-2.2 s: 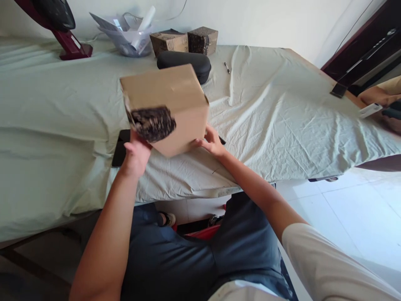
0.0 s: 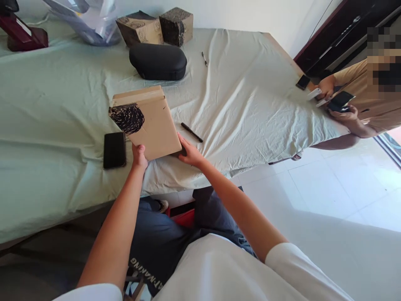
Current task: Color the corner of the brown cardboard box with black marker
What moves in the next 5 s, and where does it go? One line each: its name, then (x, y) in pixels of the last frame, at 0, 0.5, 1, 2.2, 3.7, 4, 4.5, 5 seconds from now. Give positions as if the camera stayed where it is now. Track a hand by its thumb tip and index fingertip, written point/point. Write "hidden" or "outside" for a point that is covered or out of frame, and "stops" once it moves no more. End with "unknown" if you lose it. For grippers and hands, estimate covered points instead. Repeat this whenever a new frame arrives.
brown cardboard box with black-colored corner: (146, 123) (148, 122) hidden (157, 136) (170, 150) (167, 153) (168, 141) (170, 141)
left hand: (146, 145)/(143, 131) (140, 135)/(141, 132) unknown
right hand: (179, 156)/(173, 133) (182, 153)/(174, 130) (191, 160)/(182, 145) (192, 143)/(184, 137) (195, 148)/(188, 136) (195, 148)/(187, 134) (194, 154)/(193, 139) (194, 158)/(193, 136)

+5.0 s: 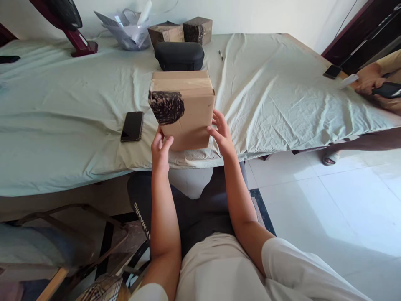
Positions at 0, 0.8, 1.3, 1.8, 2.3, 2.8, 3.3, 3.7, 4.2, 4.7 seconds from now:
brown cardboard box with black-colored corner: (182, 110) (187, 107) (202, 121) (206, 106) (192, 106) (188, 110) (172, 112) (177, 110) (173, 111) (172, 109)
black marker: hidden hidden hidden hidden hidden hidden hidden hidden (212, 116) (223, 106)
left hand: (173, 136)/(167, 122) (162, 138)/(165, 118) (206, 155)/(213, 138) (179, 138)/(183, 118) (172, 131)/(175, 126) (184, 143)/(164, 123) (176, 136)/(165, 118) (180, 135)/(169, 120) (176, 135)/(167, 120) (175, 133)/(169, 118)

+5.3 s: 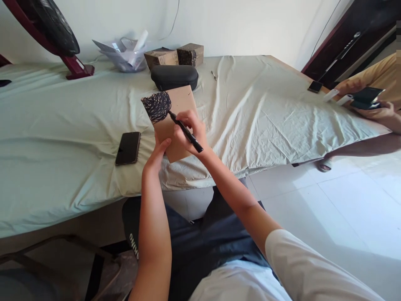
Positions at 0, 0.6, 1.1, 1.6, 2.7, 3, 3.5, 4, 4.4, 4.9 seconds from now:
brown cardboard box with black-colored corner: (171, 122) (174, 120) (174, 120) hidden (161, 125) (161, 125) (160, 125) (163, 125) (169, 116) (169, 114)
black marker: (186, 132) (174, 135) (173, 137) (172, 132) (202, 131) (199, 130) (205, 133) stops
right hand: (172, 125)/(172, 121) (165, 133)/(161, 130) (163, 135)/(160, 134) (170, 137)/(159, 132) (208, 135)/(203, 130) (197, 131)/(196, 128) (197, 131)/(198, 130) (198, 128)/(193, 122) (184, 143)/(188, 115) (183, 144)/(192, 113)

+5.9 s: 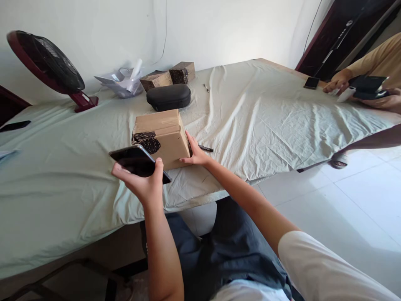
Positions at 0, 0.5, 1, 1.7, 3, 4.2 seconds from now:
brown cardboard box with black-colored corner: (161, 138) (161, 138) (161, 138) (161, 138) (159, 137) (166, 161)
black smartphone: (139, 164) (139, 164) (126, 180) (129, 174) (129, 173) (129, 177)
left hand: (160, 160)/(127, 159) (160, 160)/(127, 158) (139, 173)/(110, 174) (141, 164)/(119, 165) (144, 166)/(129, 164) (157, 186)/(158, 166)
right hand: (177, 162)/(185, 131) (177, 162)/(184, 131) (176, 163)/(182, 131) (178, 164)/(183, 132) (178, 165)/(185, 136) (194, 162)/(186, 156)

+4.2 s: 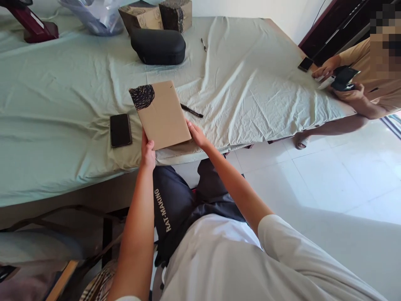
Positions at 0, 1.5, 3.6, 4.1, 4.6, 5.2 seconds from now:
brown cardboard box with black-colored corner: (160, 115) (170, 112) (174, 99) (174, 93) (168, 118) (169, 114)
left hand: (151, 139)/(149, 123) (152, 124)/(151, 131) (148, 113)/(160, 120) (168, 130)/(160, 118) (155, 136)/(156, 119) (160, 130)/(150, 106)
right hand: (186, 121)/(178, 117) (197, 99)/(186, 109) (200, 121)/(188, 106) (188, 123)/(191, 88) (186, 139)/(192, 96) (187, 141)/(194, 94)

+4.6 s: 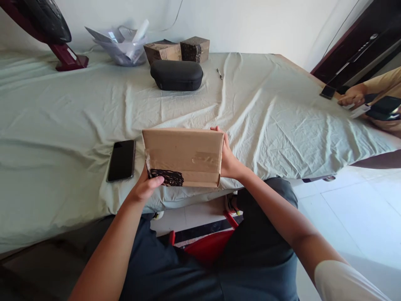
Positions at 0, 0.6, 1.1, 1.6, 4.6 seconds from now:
brown cardboard box with black-colored corner: (183, 157) (187, 153) (159, 148) (162, 143) hidden
black marker: hidden hidden (205, 137) (200, 137) (187, 164)
left hand: (163, 175)/(166, 151) (170, 168)/(161, 137) (153, 166)/(149, 150) (141, 143)/(150, 141) unknown
right hand: (200, 177)/(212, 126) (202, 180)/(215, 124) (203, 148)/(201, 128) (202, 140)/(201, 139) (181, 161)/(171, 156)

